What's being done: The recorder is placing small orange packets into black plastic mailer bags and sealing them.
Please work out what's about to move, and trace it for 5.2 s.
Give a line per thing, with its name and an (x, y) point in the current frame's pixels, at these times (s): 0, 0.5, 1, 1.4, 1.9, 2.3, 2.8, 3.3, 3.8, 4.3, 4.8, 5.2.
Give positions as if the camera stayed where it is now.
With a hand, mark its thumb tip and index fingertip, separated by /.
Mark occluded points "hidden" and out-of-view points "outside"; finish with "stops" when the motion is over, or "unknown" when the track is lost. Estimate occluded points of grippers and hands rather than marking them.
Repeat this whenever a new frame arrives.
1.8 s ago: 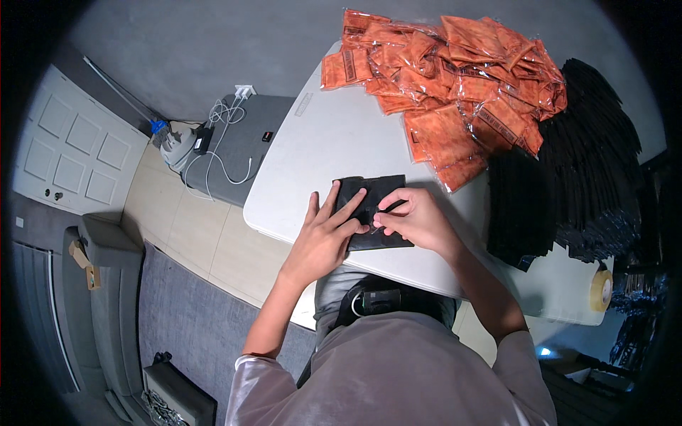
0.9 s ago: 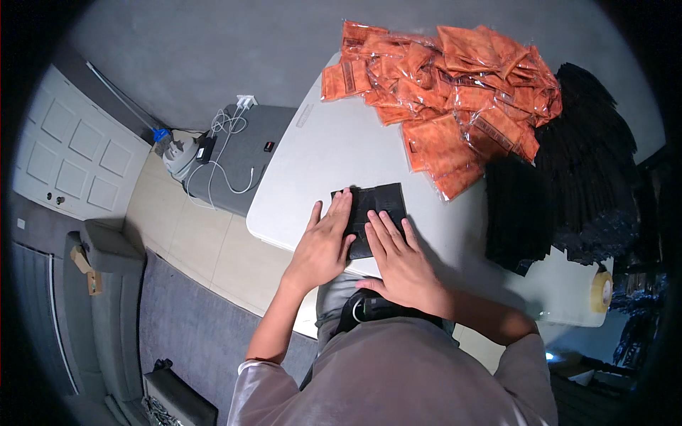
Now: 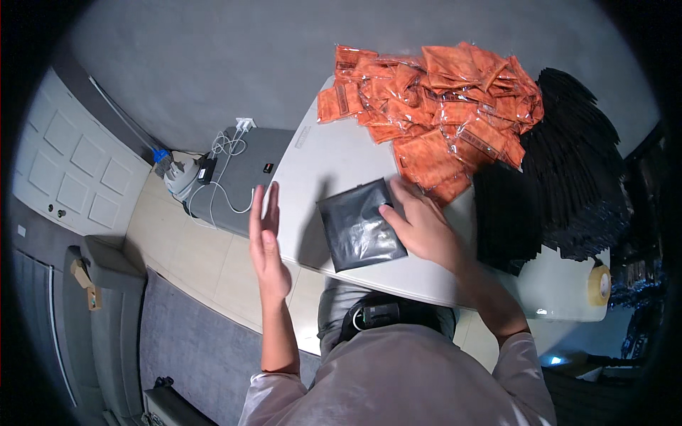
black plastic mailer bag: (361, 226) (354, 215) (354, 214) (353, 215) (359, 231) (369, 226) (366, 228) (369, 238) (361, 241) (346, 243) stops
left hand: (270, 229)/(260, 185) (388, 222)/(369, 194) (384, 227)/(367, 192) (376, 234)/(345, 193) (361, 276)/(331, 236) (393, 228)/(365, 197) (379, 238)/(338, 204) (347, 224)/(330, 201) (375, 275)/(371, 236) (388, 228)/(352, 200) (374, 238)/(344, 201) (343, 288)/(347, 258)
right hand: (384, 209)/(397, 187) (344, 241)/(337, 205) (346, 241)/(340, 202) (349, 241)/(347, 200) (370, 225)/(365, 185) (354, 252)/(352, 208) (365, 246)/(376, 199) (366, 234)/(374, 185) (407, 211)/(395, 202) (350, 262)/(333, 218) (347, 256)/(334, 217) (360, 232)/(349, 196)

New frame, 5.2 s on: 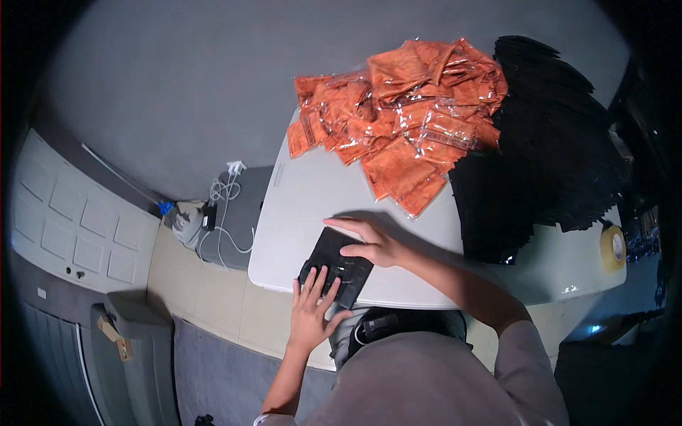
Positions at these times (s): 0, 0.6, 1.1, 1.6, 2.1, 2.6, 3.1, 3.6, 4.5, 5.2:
black plastic mailer bag: (336, 267) (445, 228) (605, 158) (602, 159) (598, 156) (599, 145) hidden hidden hidden hidden
orange packet in clear wrap: (396, 73) (396, 73) (396, 73) (396, 73) (396, 73) (396, 73) (396, 73) (395, 78) (367, 109) (345, 225)
left hand: (340, 307)/(337, 279) (345, 266)/(351, 242) (329, 245)/(323, 230) (328, 245)/(323, 230) (328, 245)/(322, 230) (330, 246)/(322, 230) (330, 247)/(324, 232) (329, 246)/(327, 233) (329, 245)/(327, 233) (310, 227)/(319, 215)
right hand: (341, 254)/(326, 222) (483, 226)/(482, 223) (616, 145)/(618, 146) (608, 146)/(616, 153) (610, 136)/(619, 149) (607, 126)/(619, 141) (491, 91)/(493, 80) (413, 97)/(415, 89) (375, 119)/(364, 112) (336, 180)/(334, 186)

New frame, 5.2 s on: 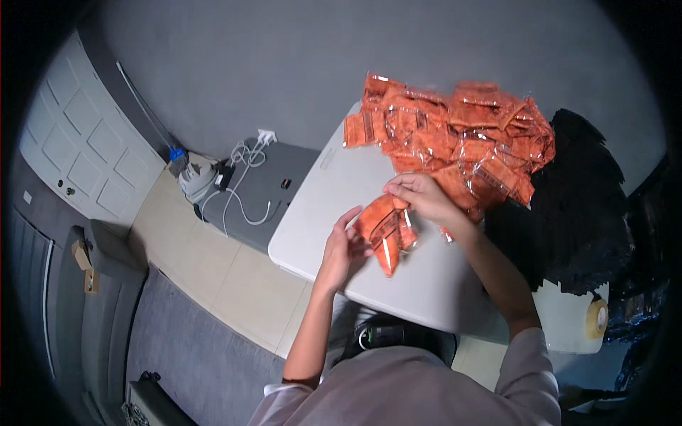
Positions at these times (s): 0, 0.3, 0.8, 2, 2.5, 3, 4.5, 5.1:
orange packet in clear wrap: (386, 230) (379, 234) (396, 236) (396, 238) (396, 242) (381, 244) (376, 200) (376, 200)
black plastic mailer bag: hidden hidden hidden hidden hidden (511, 254) (420, 276) (402, 265)
left hand: (354, 221)/(361, 212) (362, 217)/(357, 205) (371, 221)/(367, 204) (398, 243)/(394, 215) (403, 248)/(393, 216) (386, 242)/(373, 207) (385, 221)/(392, 200) (363, 251)/(364, 232)
right hand: (391, 185)/(384, 190) (391, 220)/(381, 209) (404, 210)/(409, 198) (400, 244)/(402, 213) (399, 244)/(404, 214) (501, 248)/(517, 232) (455, 256)/(454, 260) (419, 255)/(427, 227)

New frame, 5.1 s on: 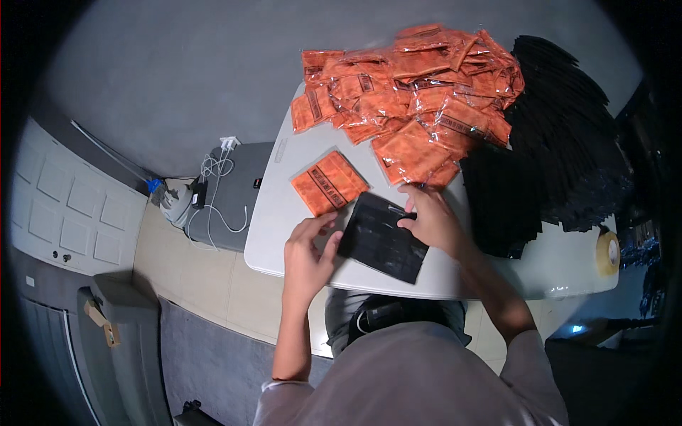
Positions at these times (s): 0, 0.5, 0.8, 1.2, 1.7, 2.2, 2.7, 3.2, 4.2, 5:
orange packet in clear wrap: (329, 184) (329, 184) (329, 184) (329, 184) (329, 179) (336, 173) (318, 179) (331, 176) (383, 206) (410, 194)
black plastic mailer bag: (385, 237) (341, 239) (354, 239) (357, 237) (346, 242) (324, 248) stops
left hand: (336, 235)/(332, 216) (251, 264)/(226, 245) (348, 248)/(334, 219) (376, 242)/(346, 205) (316, 233)/(282, 202) (260, 243)/(266, 196) (253, 239)/(262, 200) (311, 175)/(305, 163) (359, 203)/(358, 180) (365, 255)/(332, 241)
right hand: (400, 223)/(402, 192) (371, 259)/(367, 249) (344, 259)/(339, 227) (344, 257)/(340, 215) (307, 181)/(311, 160) (321, 164)/(336, 137) (309, 189)/(299, 160) (364, 179)/(375, 189) (403, 231)/(406, 203) (424, 222)/(423, 201)

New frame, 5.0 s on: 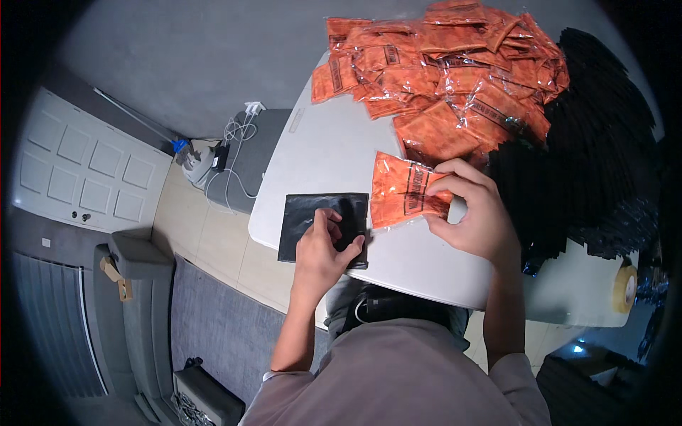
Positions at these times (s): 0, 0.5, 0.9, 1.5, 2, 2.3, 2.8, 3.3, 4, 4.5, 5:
orange packet in clear wrap: (408, 192) (412, 200) (394, 241) (388, 218) (381, 221) (391, 208) (395, 212) (404, 200) (397, 177) (379, 162) (393, 168)
black plastic mailer bag: (323, 229) (322, 228) (324, 226) (319, 206) (306, 189) (330, 182) (337, 207) (344, 207) (381, 222) (400, 200) (416, 211)
left hand: (369, 241)/(337, 223) (351, 229)/(337, 226) (351, 239)/(341, 240) (345, 229)/(338, 225) (367, 200)/(349, 203) (383, 206)/(367, 206) (377, 209)/(365, 208) (395, 206)/(380, 206) (387, 190)/(378, 142) (387, 189)/(361, 148) (379, 179)/(386, 162)
right hand: (434, 218)/(437, 194) (433, 218)/(437, 195) (414, 242)/(413, 230) (399, 211)/(405, 211) (383, 226)/(388, 223) (390, 219)/(391, 205) (400, 208)/(408, 190) (406, 184)/(404, 200) (412, 191)/(404, 160) (412, 182)/(419, 149) (414, 182)/(414, 178)

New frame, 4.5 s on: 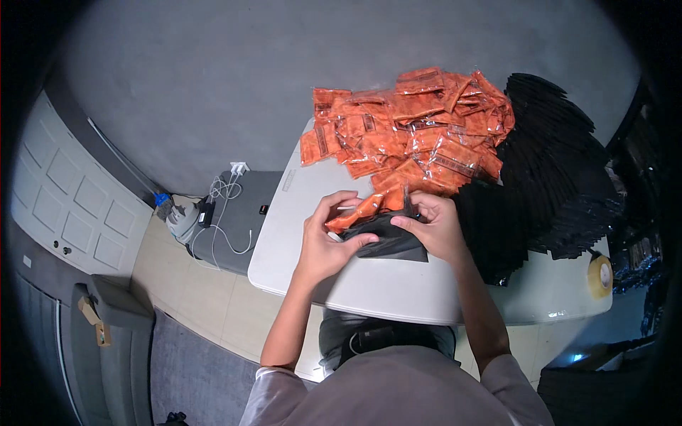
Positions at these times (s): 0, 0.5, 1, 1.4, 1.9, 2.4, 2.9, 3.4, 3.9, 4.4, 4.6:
orange packet in clear wrap: (368, 209) (377, 212) (390, 202) (391, 209) (387, 214) (390, 217) (387, 212) (380, 220) (385, 221) (390, 217) (400, 213)
black plastic mailer bag: (386, 236) (397, 242) (400, 234) (404, 238) (404, 232) (396, 241) (394, 234) (396, 237) (394, 243) (392, 247) (401, 251)
left hand: (374, 230)/(353, 200) (369, 221)/(373, 209) (377, 205)/(387, 199) (374, 217)/(386, 203) (384, 222)/(387, 202) (387, 222)/(385, 210) (385, 223)/(381, 212) (368, 239)/(350, 224) (357, 257)/(345, 227) (343, 253)/(335, 215) (359, 270)/(351, 224)
right hand: (392, 225)/(395, 199) (394, 223)/(394, 221) (413, 208)/(405, 215) (420, 202)/(395, 184) (415, 206)/(397, 185) (405, 212)/(395, 187) (399, 216)/(388, 192) (422, 212)/(402, 196) (437, 212)/(402, 204) (460, 204)/(406, 190) (469, 192)/(418, 176)

